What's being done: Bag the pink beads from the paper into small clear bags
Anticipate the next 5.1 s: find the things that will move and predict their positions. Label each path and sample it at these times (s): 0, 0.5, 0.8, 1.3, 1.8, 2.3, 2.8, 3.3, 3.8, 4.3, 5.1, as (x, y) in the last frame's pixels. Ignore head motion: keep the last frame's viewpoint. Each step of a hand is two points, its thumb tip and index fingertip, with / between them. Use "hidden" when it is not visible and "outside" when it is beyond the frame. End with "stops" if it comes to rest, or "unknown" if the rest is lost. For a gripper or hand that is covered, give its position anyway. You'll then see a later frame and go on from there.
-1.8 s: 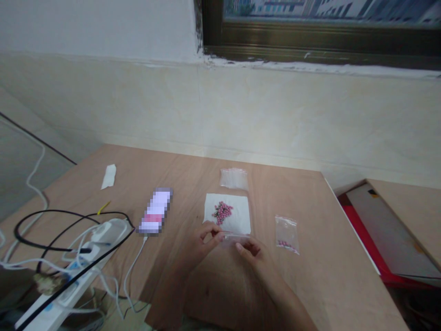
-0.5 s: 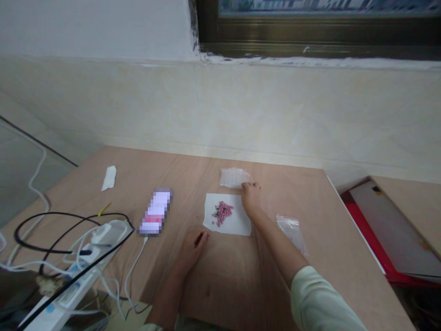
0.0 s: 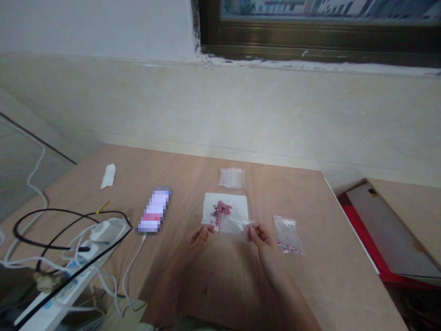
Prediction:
small clear zip bag: (234, 227) (227, 250) (223, 248) (214, 250) (212, 251) (209, 241) (202, 231) (204, 230) (205, 228) stops
left hand: (206, 229)/(212, 231) (213, 251)/(213, 253) (213, 245)/(215, 244) (214, 250)/(212, 256) (207, 254)/(216, 236) (209, 252)/(210, 228) (206, 237)/(205, 220) stops
right hand: (251, 228)/(248, 231) (240, 241)/(238, 243) (232, 243)/(232, 246) (218, 247)/(219, 259) (218, 253)/(218, 261) (222, 231)/(220, 238) (226, 220)/(221, 220) (223, 224)/(218, 221) (218, 225)/(217, 223) (216, 225)/(214, 222) (218, 221)/(215, 222)

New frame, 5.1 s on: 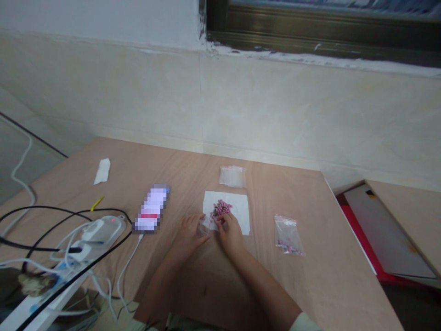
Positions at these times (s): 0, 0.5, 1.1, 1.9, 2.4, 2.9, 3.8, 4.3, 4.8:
small clear zip bag: (205, 225) (205, 224) (204, 225) (203, 224) (201, 225) (207, 223) (228, 239) (228, 235) (229, 226)
left hand: (208, 233)/(205, 217) (207, 232)/(205, 216) (206, 232)/(202, 216) (205, 232)/(203, 215) (205, 231)/(201, 215) (211, 229)/(207, 213) (222, 228)/(221, 236) (221, 221)/(219, 229) (214, 227)/(219, 230)
right hand: (219, 221)/(215, 221) (217, 222)/(213, 221) (213, 228)/(211, 221) (213, 222)/(211, 221) (211, 225)/(207, 222) (207, 229)/(205, 226) (239, 227)/(240, 231) (235, 222)/(237, 227) (240, 216)/(237, 221)

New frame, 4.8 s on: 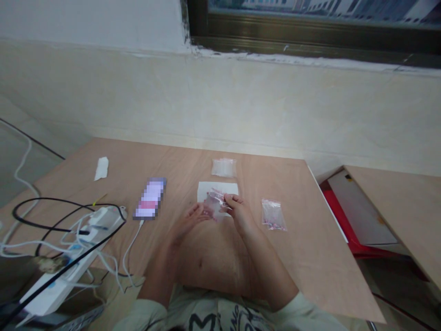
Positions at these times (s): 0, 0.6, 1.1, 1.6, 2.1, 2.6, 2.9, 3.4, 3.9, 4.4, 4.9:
small clear zip bag: (217, 205) (209, 217) (207, 218) (203, 220) (204, 222) (207, 223) (204, 221) (205, 216) (207, 216) (214, 218) (215, 217)
left hand: (205, 206)/(210, 209) (200, 214)/(199, 216) (199, 213)/(199, 218) (199, 213)/(197, 215) (196, 213)/(194, 212) (204, 219)/(202, 226) (200, 218)/(197, 222) (202, 214)/(201, 219) (202, 207)/(202, 215) (206, 210)/(208, 212) (208, 210)/(209, 213)
right hand: (226, 195)/(224, 200) (220, 211)/(220, 208) (216, 217)/(213, 214) (213, 220)/(212, 220) (214, 220)/(210, 218) (213, 222)/(204, 220) (220, 205)/(219, 205) (223, 199)/(221, 198) (206, 216)/(202, 210) (223, 209)/(222, 205) (223, 209)/(222, 211)

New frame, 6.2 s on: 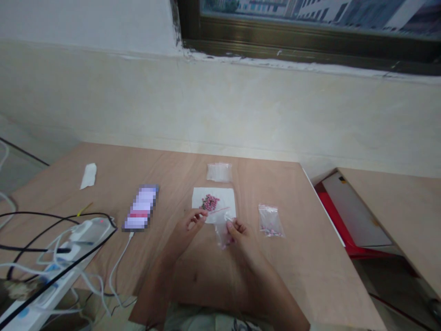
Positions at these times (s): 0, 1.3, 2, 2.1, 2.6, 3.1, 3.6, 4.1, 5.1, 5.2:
small clear zip bag: (222, 228) (272, 221) stops
small clear zip bag: hidden (221, 172) (218, 220) (218, 227) (207, 240) (203, 235) (202, 231) (196, 218) (198, 214) (198, 214)
left hand: (203, 218)/(206, 217) (190, 224)/(192, 227) (202, 223)/(208, 228) (205, 228)/(208, 232) (210, 243)/(203, 246) (196, 233)/(192, 239) (202, 243)/(203, 221) (200, 228)/(195, 211) (203, 221)/(198, 209) (203, 220)/(198, 209)
right hand: (230, 222)/(229, 231) (229, 181)/(227, 177) (233, 222)/(231, 223) (232, 230)/(230, 232) (207, 240)/(209, 243) (212, 237)/(212, 245) (211, 228)/(212, 238) (221, 201)/(219, 200) (217, 202)/(217, 200) (217, 202)/(217, 201)

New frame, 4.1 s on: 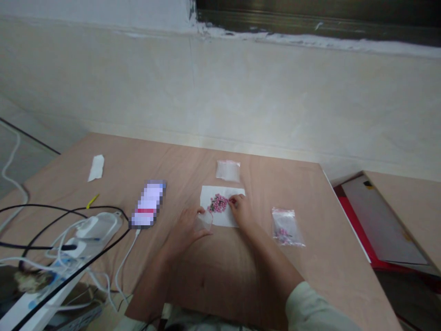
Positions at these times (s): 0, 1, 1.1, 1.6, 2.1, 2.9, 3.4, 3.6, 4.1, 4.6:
left hand: (209, 231)/(204, 213) (212, 223)/(207, 209) stops
right hand: (231, 201)/(229, 200) (227, 202)/(227, 200) (226, 202)/(226, 201) (226, 203)/(226, 204) (225, 197)/(223, 193) (228, 209)/(227, 207) (226, 210)/(226, 211) (220, 210)/(220, 210) (226, 212)/(224, 210) (219, 212)/(217, 212)

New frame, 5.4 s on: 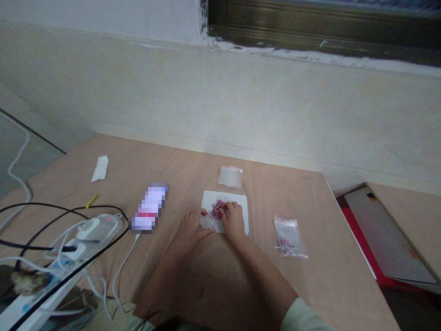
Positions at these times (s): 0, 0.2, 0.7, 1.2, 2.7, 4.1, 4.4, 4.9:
small clear zip bag: (207, 222) (206, 221) (206, 221) (206, 221) (222, 246) (230, 245) (292, 237) (287, 236)
left hand: (212, 228)/(207, 216) (210, 228)/(206, 215) (210, 227)/(205, 214) (212, 225)/(206, 214) (217, 238)/(219, 242) (217, 232)/(220, 233) (206, 233)/(207, 235) (203, 238)/(203, 242)
right hand: (223, 209)/(220, 208) (223, 208)/(220, 207) (222, 210)/(220, 206) (215, 216)/(212, 216) (232, 237)/(230, 238) (234, 245)/(232, 253) (295, 237)/(290, 243) (297, 237)/(313, 238)

